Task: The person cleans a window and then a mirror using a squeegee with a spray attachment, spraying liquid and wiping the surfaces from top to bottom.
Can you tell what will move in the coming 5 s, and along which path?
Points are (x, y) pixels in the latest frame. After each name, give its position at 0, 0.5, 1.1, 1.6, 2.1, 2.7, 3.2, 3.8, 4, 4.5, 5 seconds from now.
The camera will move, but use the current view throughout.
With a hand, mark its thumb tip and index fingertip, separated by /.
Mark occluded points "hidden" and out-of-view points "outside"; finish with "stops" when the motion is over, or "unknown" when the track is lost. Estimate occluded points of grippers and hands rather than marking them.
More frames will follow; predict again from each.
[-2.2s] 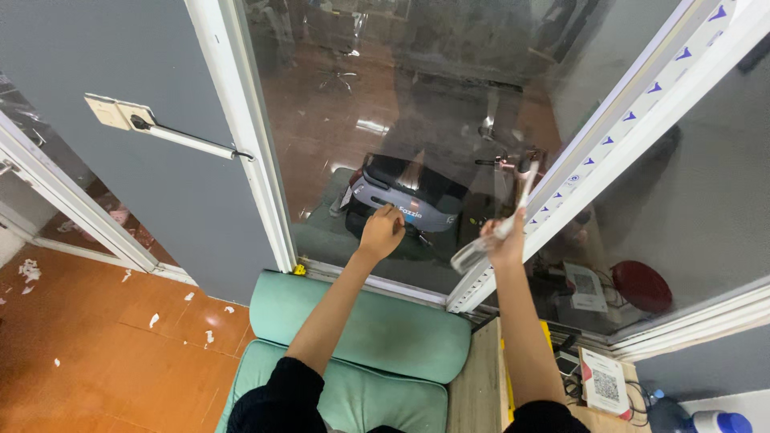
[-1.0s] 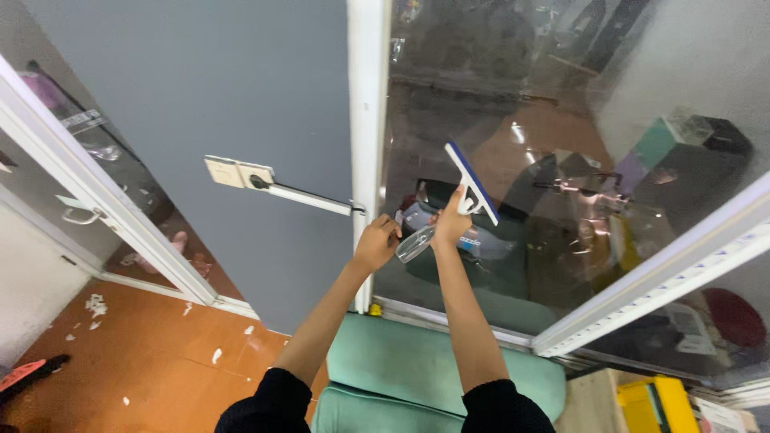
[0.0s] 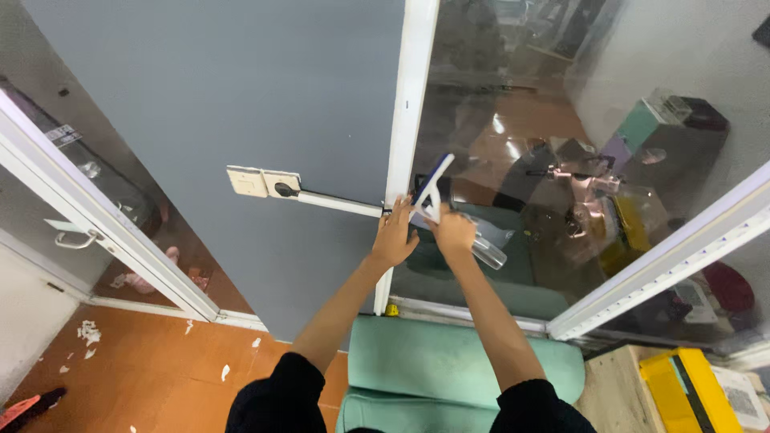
white and blue squeegee with spray bottle: (436, 214) (432, 208) (540, 220) (623, 231) (653, 241) (655, 252) (648, 256) (641, 267) (643, 295) (594, 334) (555, 349)
left hand: (413, 235)/(412, 207) (416, 232)/(411, 209) (479, 249)/(473, 231) (534, 265)/(528, 247) (568, 284)/(562, 266) (552, 310)/(546, 291) (541, 311)/(534, 292) (549, 317)/(543, 303) (578, 338)/(569, 323) (569, 361)/(581, 372) (532, 371)/(541, 365)
right hand: (425, 222)/(446, 214) (426, 215)/(444, 207) (532, 227)/(555, 218) (605, 235)/(638, 232) (635, 245)/(669, 245) (636, 249)/(660, 252) (632, 249)/(641, 252) (623, 258)/(628, 269) (626, 289)/(624, 295) (632, 328)/(608, 335) (572, 335)/(565, 357)

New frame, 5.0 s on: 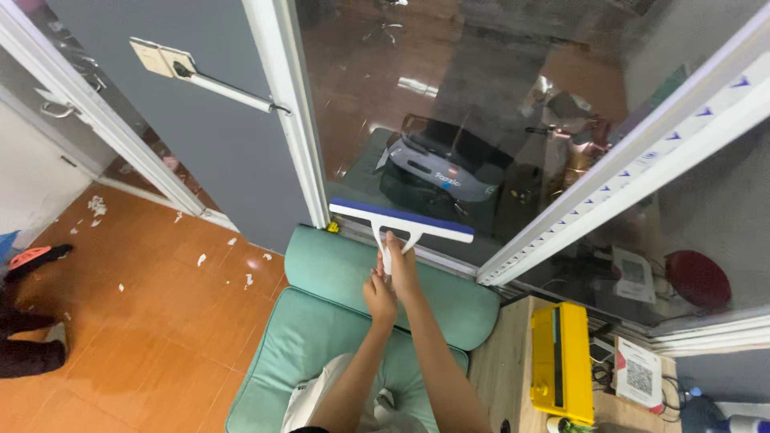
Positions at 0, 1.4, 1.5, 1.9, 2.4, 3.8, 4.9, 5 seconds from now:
white and blue squeegee with spray bottle: (390, 251) (333, 241) (335, 243) (347, 250) (394, 257) (456, 277) (453, 273) (461, 275)
left hand: (373, 270)/(391, 270) (320, 254)/(336, 259) (322, 256)/(338, 264) (334, 255)/(349, 267) (376, 259)/(385, 275) (431, 278)/(436, 291) (428, 275)/(434, 287) (436, 278)/(441, 290)
right hand: (390, 234)/(382, 254) (329, 224)/(319, 240) (330, 227)/(320, 244) (346, 236)/(336, 246) (398, 241)/(387, 250) (465, 268)/(451, 271) (457, 263)/(447, 270) (466, 265)/(453, 273)

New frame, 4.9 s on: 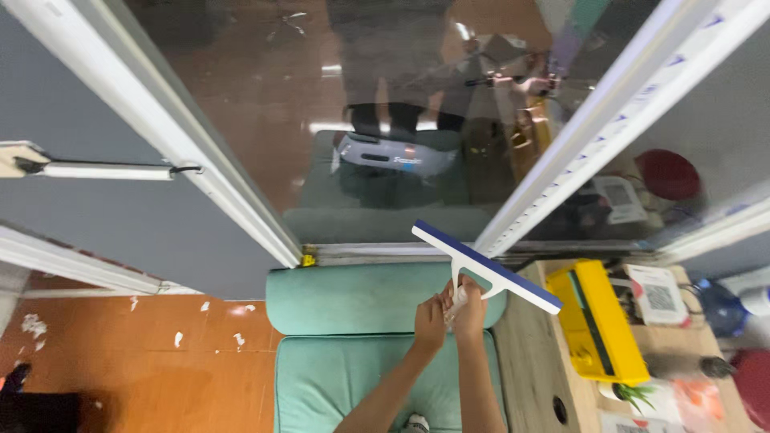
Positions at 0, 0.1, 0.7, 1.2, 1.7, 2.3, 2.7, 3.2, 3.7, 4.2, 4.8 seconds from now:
white and blue squeegee with spray bottle: (463, 290) (474, 290) (424, 265) (329, 230) (282, 191) (298, 186) (356, 181) (448, 182) (517, 202) (513, 161) (484, 195)
left hand: (435, 299)/(447, 310) (445, 299)/(455, 310) (404, 289)/(417, 293) (283, 253)/(280, 243) (261, 204)/(265, 182) (243, 208)/(250, 178) (246, 212)/(240, 193) (325, 224)/(325, 192) (407, 211)/(408, 178) (425, 210)/(409, 187) (430, 213)/(417, 204)
right hand: (467, 280)/(457, 291) (479, 281)/(466, 294) (410, 284)/(417, 271) (338, 252)/(345, 234) (288, 204)/(296, 192) (302, 194)/(321, 185) (361, 190)/(378, 173) (455, 194)/(479, 184) (515, 218)/(530, 213) (503, 171)/(519, 174) (473, 196)/(483, 200)

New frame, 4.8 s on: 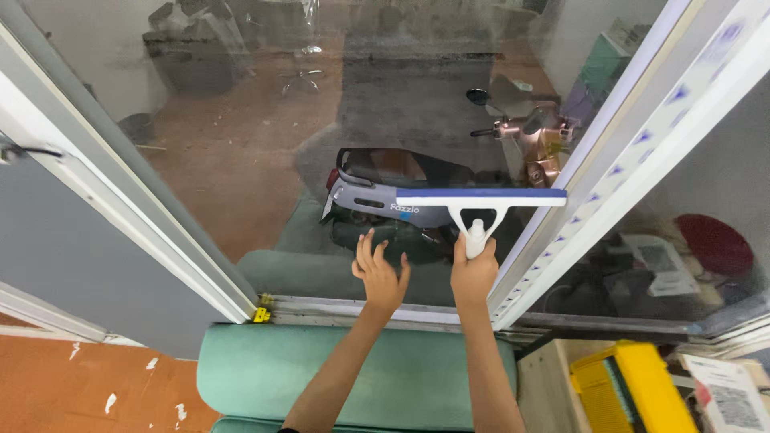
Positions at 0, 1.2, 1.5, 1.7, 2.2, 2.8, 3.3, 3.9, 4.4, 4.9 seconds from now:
white and blue squeegee with spray bottle: (476, 233) (427, 299) (473, 299) (482, 282) (487, 256) (333, 252) (270, 255) (269, 260) (253, 267) (259, 253)
left hand: (403, 257)/(384, 242) (370, 319)/(355, 299) (378, 323)/(364, 303) (378, 323)/(365, 302) (335, 309)/(320, 288) (263, 293)/(241, 278) (220, 303)/(194, 288) (224, 302)/(203, 289) (218, 308)/(196, 294) (229, 309)/(205, 298)
right hand: (461, 234)/(476, 242) (414, 299)/(413, 303) (472, 295)/(463, 296) (483, 272)/(474, 278) (496, 246)/(476, 248) (323, 238)/(315, 250) (249, 252)/(267, 251) (258, 268)/(284, 262) (247, 279)/(268, 266) (253, 265)/(276, 250)

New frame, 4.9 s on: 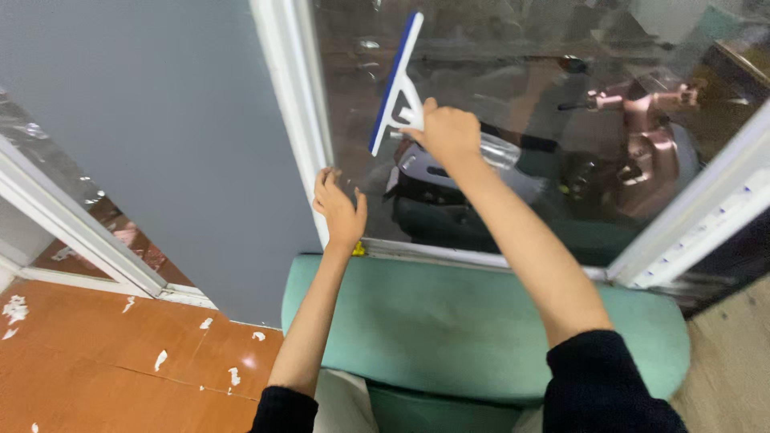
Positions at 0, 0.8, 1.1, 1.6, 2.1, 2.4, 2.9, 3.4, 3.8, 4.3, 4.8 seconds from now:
white and blue squeegee with spray bottle: (413, 118) (625, 183) (654, 203) (685, 207) (639, 209) (512, 186) (403, 192) (372, 195) (367, 191) (506, 203) (438, 207)
left hand: (359, 193)/(337, 170) (511, 240)/(501, 213) (533, 240)/(525, 213) (575, 243)/(573, 217) (480, 228)/(478, 204) (405, 230)/(398, 206) (332, 229)/(319, 202) (343, 220)/(336, 192) (350, 221)/(337, 196) (425, 227)/(414, 202) (368, 247)/(352, 220)
right hand: (402, 132)/(433, 116) (596, 188)/(628, 195) (645, 199)/(637, 207) (704, 198)/(664, 211) (650, 193)/(612, 207) (507, 172)/(493, 181) (389, 183)/(400, 193) (373, 207)/(387, 195) (360, 204)/(380, 194) (490, 213)/(527, 208) (429, 216)/(454, 209)

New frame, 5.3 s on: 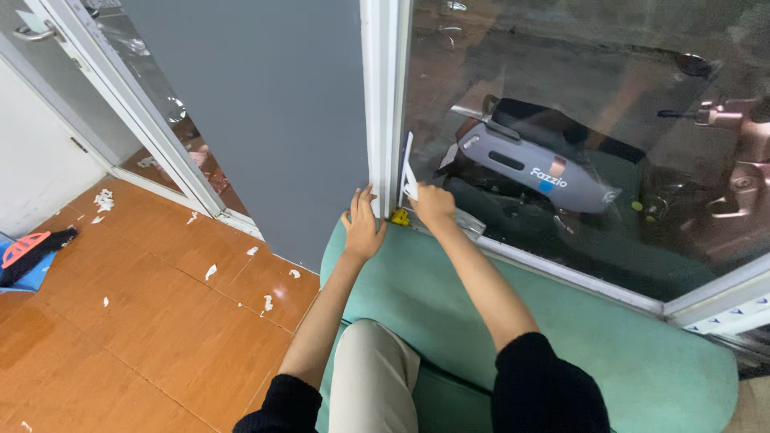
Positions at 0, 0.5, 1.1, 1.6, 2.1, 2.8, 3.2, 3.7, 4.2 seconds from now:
white and blue squeegee with spray bottle: (413, 189) (471, 209) (490, 245) (615, 289) (672, 367) (614, 338) (477, 249) (415, 202) (466, 215)
left hand: (380, 223)/(374, 196) (403, 235)/(394, 207) (425, 273)/(413, 246) (439, 288)/(429, 263) (511, 312)/(511, 286) (498, 294)/(495, 267) (413, 244)/(412, 223) (384, 231)/(389, 204) (390, 233)/(391, 211)
right hand: (410, 198)/(421, 192) (463, 220)/(479, 214) (483, 242)/(490, 249) (608, 276)/(609, 292) (678, 356)/(651, 373) (604, 344)/(621, 332) (467, 262)/(484, 249) (410, 212)/(427, 200) (455, 223)/(479, 221)

